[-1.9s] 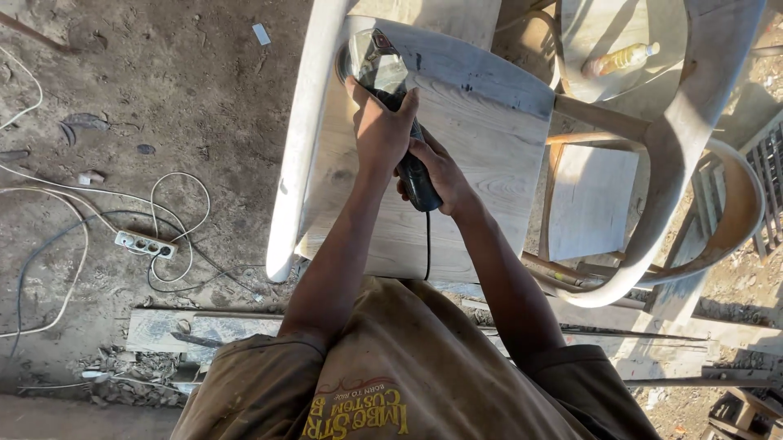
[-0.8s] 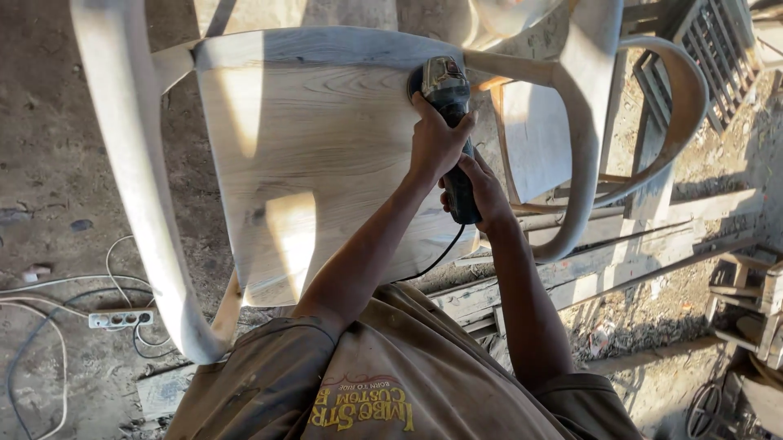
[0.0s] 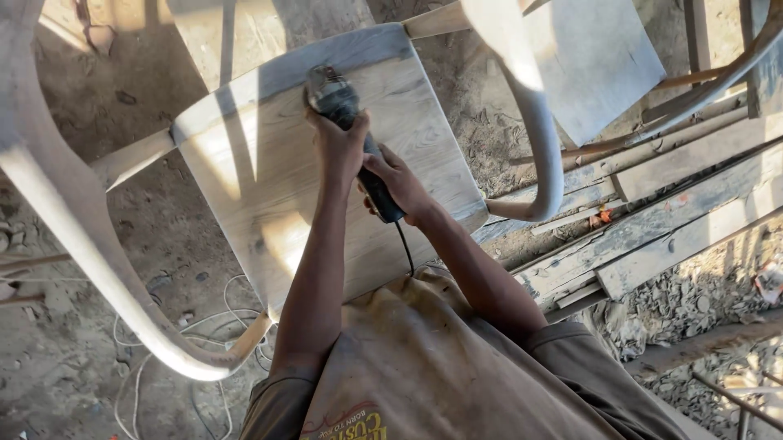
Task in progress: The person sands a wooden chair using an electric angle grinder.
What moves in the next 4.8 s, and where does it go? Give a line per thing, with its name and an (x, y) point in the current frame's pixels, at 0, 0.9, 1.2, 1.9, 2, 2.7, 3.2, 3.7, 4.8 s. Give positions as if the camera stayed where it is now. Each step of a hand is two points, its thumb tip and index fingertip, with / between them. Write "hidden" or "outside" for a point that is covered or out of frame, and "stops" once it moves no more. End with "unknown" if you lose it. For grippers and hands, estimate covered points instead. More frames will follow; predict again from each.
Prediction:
dark electric angle grinder: (350, 131) (429, 95) (421, 94) (431, 106) (417, 116) (252, 205) (224, 201) (220, 194) (355, 114)
left hand: (367, 109)/(309, 104) (461, 75)/(402, 57) (449, 72)/(391, 59) (459, 92)/(406, 71) (441, 100)/(389, 82) (258, 180)/(217, 196) (228, 177)/(185, 196) (218, 170)/(176, 191) (366, 91)/(314, 86)
right hand: (361, 152)/(362, 148) (436, 121)/(431, 117) (428, 119)/(427, 112) (435, 134)/(430, 127) (423, 142)/(417, 138) (267, 223)/(271, 209) (248, 216)/(257, 195) (243, 209)/(256, 186) (364, 138)/(361, 136)

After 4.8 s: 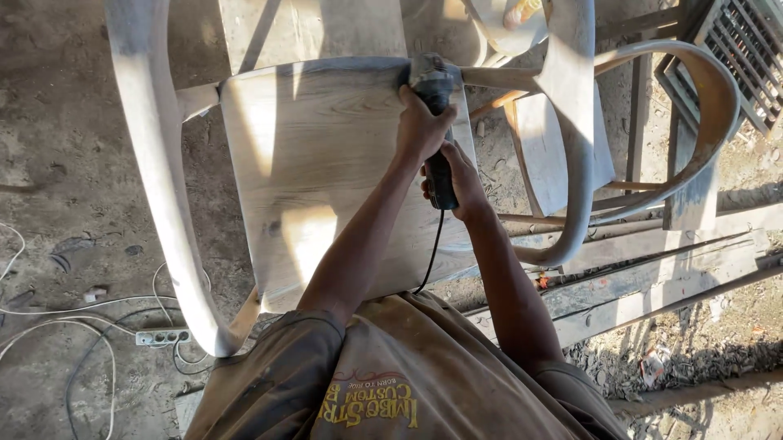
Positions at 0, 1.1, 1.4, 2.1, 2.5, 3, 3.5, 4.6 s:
dark electric angle grinder: (434, 120) (303, 119) (353, 102) (386, 110) (306, 105) (432, 95) (464, 95) (328, 118)
left hand: (455, 105)/(403, 86) (313, 98)/(267, 99) (367, 86)/(314, 85) (400, 98)/(353, 83) (319, 83)/(264, 74) (446, 89)/(411, 68) (478, 92)/(450, 66) (349, 99)/(294, 84)
right hand: (439, 140)/(428, 140) (325, 136)/(317, 144) (370, 126)/(358, 128) (392, 130)/(382, 143) (320, 119)/(313, 121) (447, 115)/(430, 120) (477, 116)/(460, 115) (342, 135)/(334, 135)

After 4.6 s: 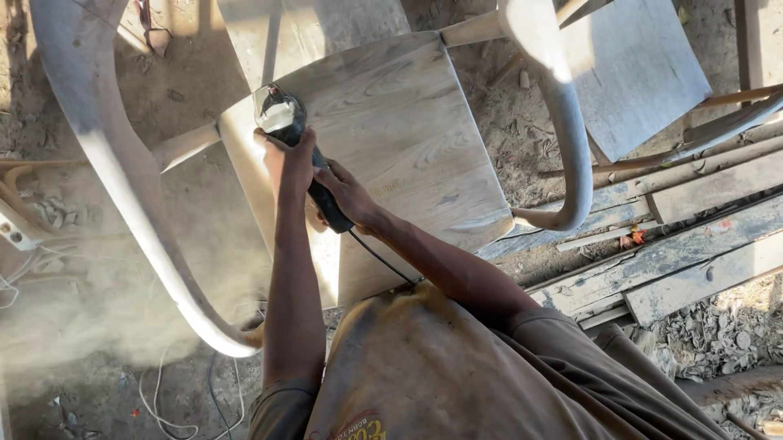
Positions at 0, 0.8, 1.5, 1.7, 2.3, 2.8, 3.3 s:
dark electric angle grinder: (298, 152) (452, 91) (335, 149) (273, 189) (432, 164) (280, 270) (363, 237)
left hand: (311, 126)/(260, 127) (470, 81)/(433, 59) (346, 129)/(298, 124) (282, 160)/(237, 173) (452, 157)/(417, 138) (285, 252)/(243, 258) (381, 225)/(336, 210)
right hand: (311, 168)/(310, 164) (462, 118)/(452, 113) (343, 170)/(340, 170) (291, 201)/(289, 199) (436, 193)/(434, 197) (308, 286)/(300, 281) (358, 274)/(379, 248)

